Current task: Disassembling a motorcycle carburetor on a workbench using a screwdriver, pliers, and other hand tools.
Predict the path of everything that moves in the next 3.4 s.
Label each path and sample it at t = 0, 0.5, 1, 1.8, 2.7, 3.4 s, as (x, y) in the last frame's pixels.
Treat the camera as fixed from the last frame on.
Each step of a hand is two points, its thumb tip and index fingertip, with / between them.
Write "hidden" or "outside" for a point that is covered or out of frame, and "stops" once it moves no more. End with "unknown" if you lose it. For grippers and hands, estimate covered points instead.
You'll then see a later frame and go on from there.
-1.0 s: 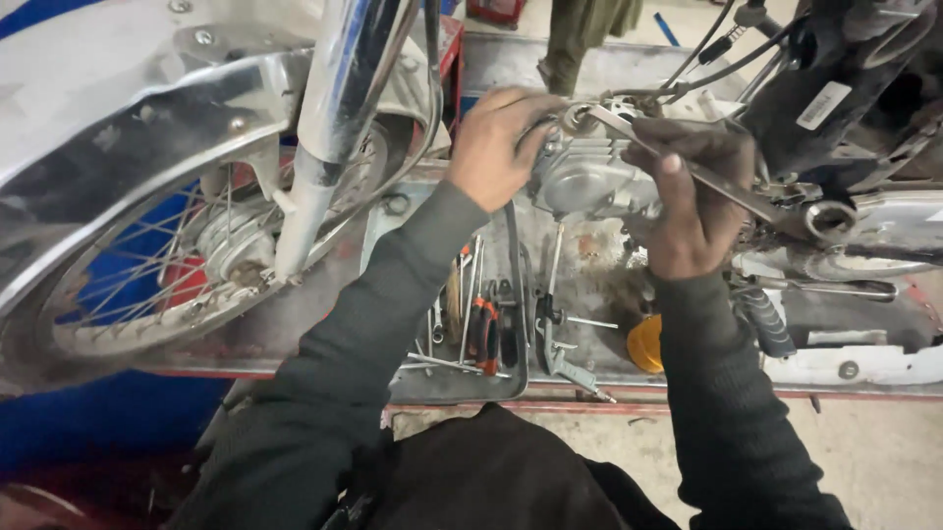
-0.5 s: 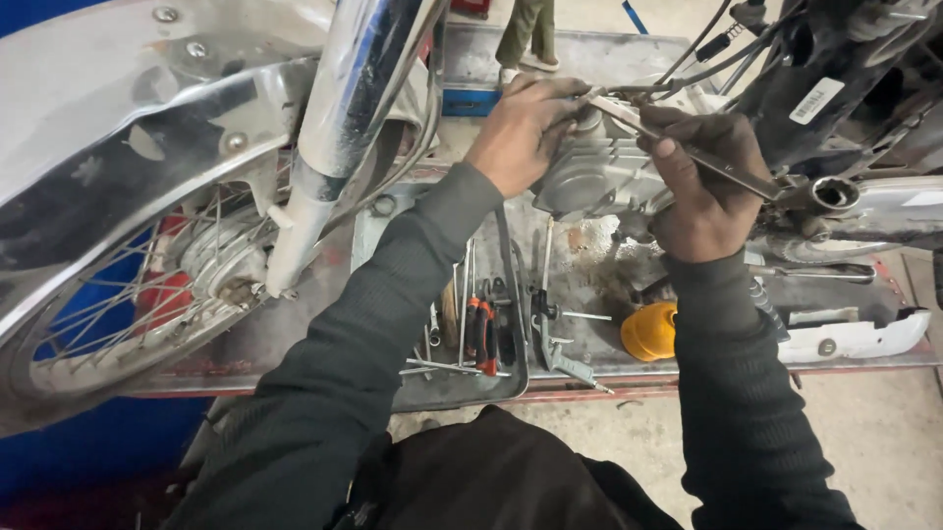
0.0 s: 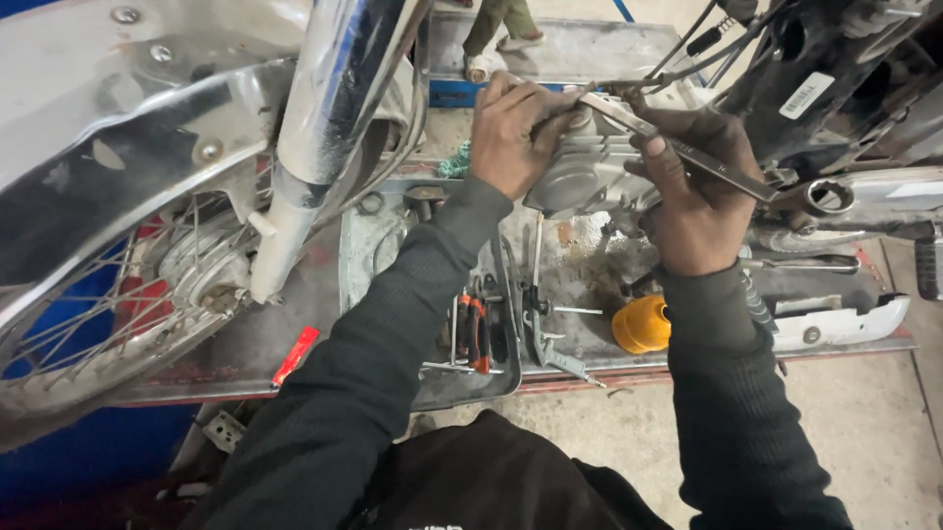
large steel combination wrench: (704, 160) (702, 160) (706, 146) (684, 94) hidden (473, 269)
left hand: (574, 116)/(570, 102) (576, 115)/(566, 115) (561, 108)/(561, 106) (563, 115)/(573, 105) (405, 283)/(409, 273) (468, 319)/(472, 309)
right hand: (653, 137)/(666, 126) (616, 279)/(630, 301) (558, 218)/(605, 258) (632, 105)/(682, 108) (461, 310)/(459, 296) (545, 379)/(540, 385)

